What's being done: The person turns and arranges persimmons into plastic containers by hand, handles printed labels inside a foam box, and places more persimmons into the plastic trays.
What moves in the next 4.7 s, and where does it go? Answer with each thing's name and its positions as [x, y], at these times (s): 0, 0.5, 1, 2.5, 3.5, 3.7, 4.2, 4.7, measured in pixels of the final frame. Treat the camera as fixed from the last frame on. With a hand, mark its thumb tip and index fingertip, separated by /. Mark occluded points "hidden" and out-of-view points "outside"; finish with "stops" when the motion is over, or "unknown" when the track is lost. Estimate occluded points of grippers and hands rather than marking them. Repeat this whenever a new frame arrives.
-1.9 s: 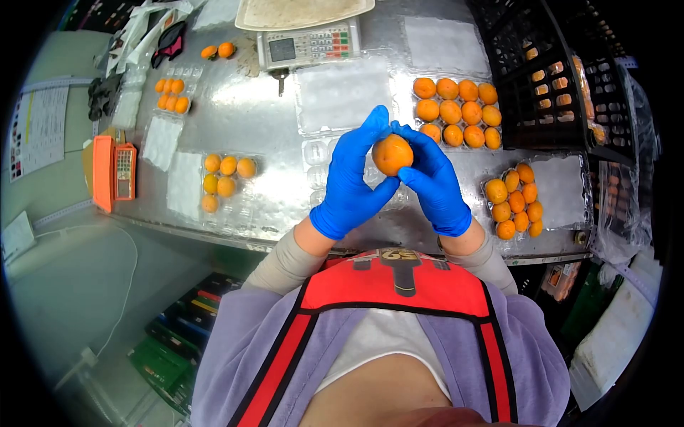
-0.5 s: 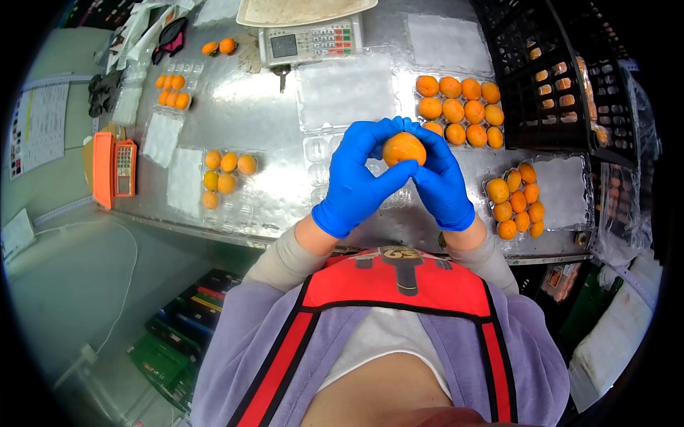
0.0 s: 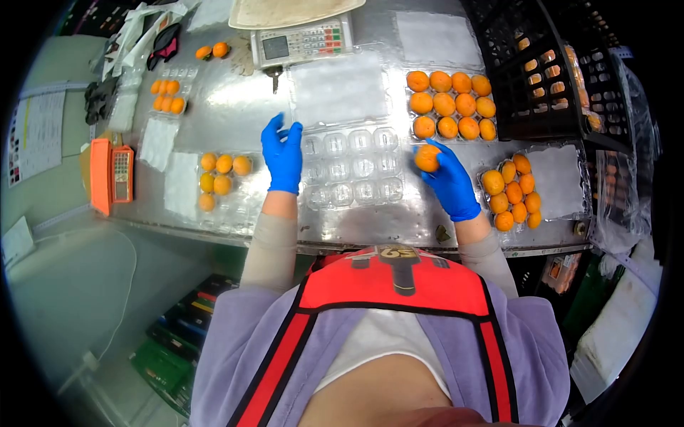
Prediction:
empty clear plastic clamshell with foam liner: [345, 133] [345, 154] [278, 181] [154, 210] stops
open clamshell of twelve persimmons: [449, 98] [449, 98] [449, 98] [449, 98] [451, 102] [442, 114] [431, 119] [435, 138]
small orange persimmon: [427, 158] [428, 166] [427, 168] [342, 128] stops
left hand: [300, 125]/[287, 116] [304, 151]/[302, 142] [239, 197]/[240, 189] [148, 234]/[159, 223] [396, 130]/[383, 111] [394, 108]/[387, 103] [391, 96]/[394, 109] [390, 104]/[408, 118]
right hand: [438, 158]/[428, 142] [435, 162]/[438, 150] [424, 175]/[430, 146] [436, 155]/[442, 139] [449, 144]/[451, 143] [433, 159]/[435, 156] [479, 134]/[475, 132] [492, 155]/[486, 146]

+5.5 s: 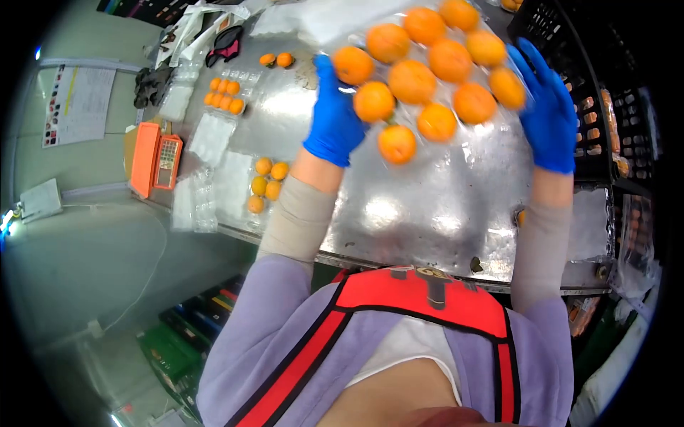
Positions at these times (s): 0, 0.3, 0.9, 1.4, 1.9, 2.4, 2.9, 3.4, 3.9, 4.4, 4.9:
open clamshell of twelve persimmons: [417, 66] [353, 30] [353, 20] [364, 19] [364, 19] [364, 19] [364, 19] [370, 9] stops
left hand: [323, 58]/[368, 54] [293, 36]/[331, 29] [306, 18]/[337, 10] [281, 35]/[313, 57] [271, 130]/[303, 139] [309, 132]/[333, 145] [335, 106]/[339, 105] [392, 48]/[384, 35] [431, 75]/[425, 39] [384, 221]/[381, 195] [338, 231]/[333, 212]
right hand: [557, 78]/[524, 47] outside [466, 35]/[454, 30] [451, 163]/[442, 156] [432, 179]/[432, 171] [432, 179]/[432, 171] [432, 179]/[432, 172] [432, 179]/[431, 172] [431, 179]/[431, 172] [430, 180]/[429, 173] [441, 136]/[438, 130]

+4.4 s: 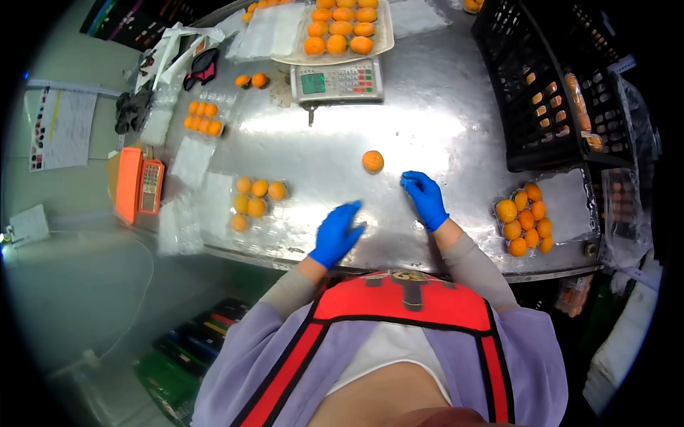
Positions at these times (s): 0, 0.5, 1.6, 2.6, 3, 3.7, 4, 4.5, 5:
small orange persimmon: [372, 161] [372, 161] [372, 161] [372, 161] [372, 161] [371, 162] [361, 103] hidden hidden
left hand: [363, 227]/[359, 203] [320, 242]/[314, 223] [313, 246]/[313, 224] stops
right hand: [406, 184]/[404, 177] [411, 139]/[408, 134] [367, 50]/[365, 38] [329, 5]/outside outside [364, 177]/[363, 150] [354, 114]/[352, 89] [323, 4]/outside [404, 139]/[404, 127]

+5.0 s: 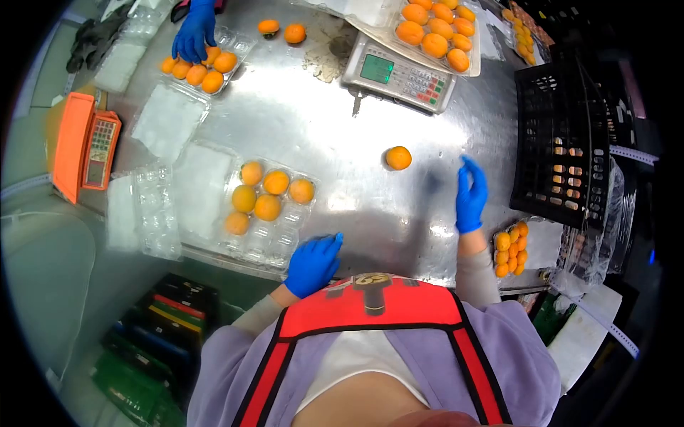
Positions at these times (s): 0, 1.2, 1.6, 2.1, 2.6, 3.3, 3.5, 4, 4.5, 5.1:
orange persimmon: [399, 158] [521, 271] [502, 284] [509, 284] [521, 284] stops
open clamshell nearly filled with persimmons: [514, 249] [514, 249] [514, 249] [517, 255] [524, 256] stops
clear clamshell pack of leafy persimmons: hidden hidden hidden hidden [580, 180] [575, 161] [575, 162] [575, 152] [601, 180] [426, 200]
left hand: [335, 261]/[341, 236] [427, 273]/[435, 255] [483, 249]/[489, 233] [495, 247]/[496, 232] [456, 249]/[456, 233] [353, 294]/[344, 277] [344, 295]/[335, 279] [357, 287]/[348, 269] [374, 278]/[365, 257] [397, 207]/[382, 187]
right hand: [462, 172]/[465, 160] [514, 274]/[528, 271] [495, 287]/[509, 282] [504, 291]/[515, 291] [522, 283]/[526, 283] [572, 177]/[576, 170] [569, 179]/[572, 171] [589, 147]/[590, 150] [599, 234]/[599, 219] [459, 217]/[455, 205]

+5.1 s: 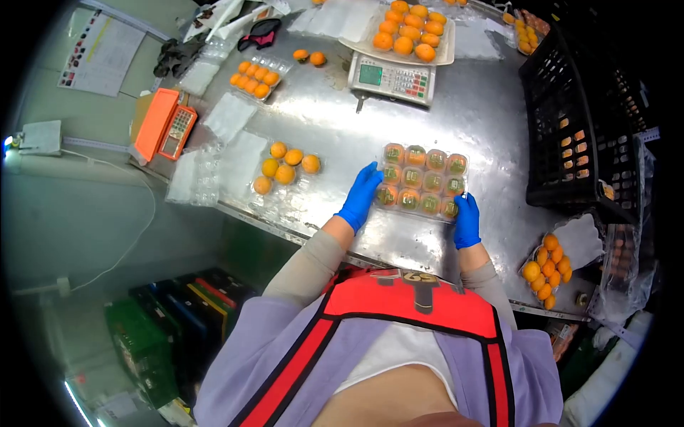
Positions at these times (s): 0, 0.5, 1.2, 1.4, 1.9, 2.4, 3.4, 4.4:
clear clamshell pack of leafy persimmons: [421, 181] [421, 180] [431, 149] [428, 156] [426, 162] [429, 162] [435, 163] [434, 184]
thin white foam sheet: hidden hidden [431, 145] [427, 157] [425, 167] [430, 165] [430, 165] [426, 194]
left hand: [380, 175]/[377, 167] [377, 160]/[378, 172] [359, 129]/[376, 133] [379, 151]/[388, 147] [375, 147]/[380, 153] [414, 195]/[426, 175] [425, 116]/[435, 112] [390, 198]/[380, 183]
right hand: [457, 199]/[455, 190] [461, 190]/[465, 187] [491, 169]/[482, 155] [478, 174]/[470, 163] [468, 182]/[470, 172] [433, 200]/[427, 198] [436, 200]/[431, 201] [469, 172]/[470, 159]

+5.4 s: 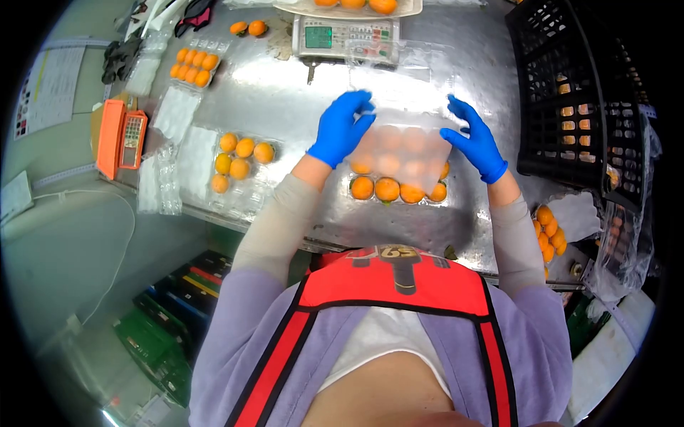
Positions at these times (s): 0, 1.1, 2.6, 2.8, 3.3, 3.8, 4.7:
thin white foam sheet: [400, 153] [424, 94] [414, 99] stops
orange persimmon with green calyx: hidden hidden [407, 151] [411, 155] [402, 157] [403, 163] [391, 167]
left hand: [370, 115]/[369, 99] [377, 110]/[378, 89] [399, 175]/[394, 132] [404, 176]/[399, 136] [401, 183]/[394, 141] [403, 183]/[384, 124] [375, 152]/[395, 131]
right hand: [445, 129]/[450, 108] [444, 131]/[445, 114] [408, 171]/[418, 135] [414, 177]/[421, 139] [409, 171]/[405, 133] [400, 185]/[419, 140] [386, 186]/[410, 134]

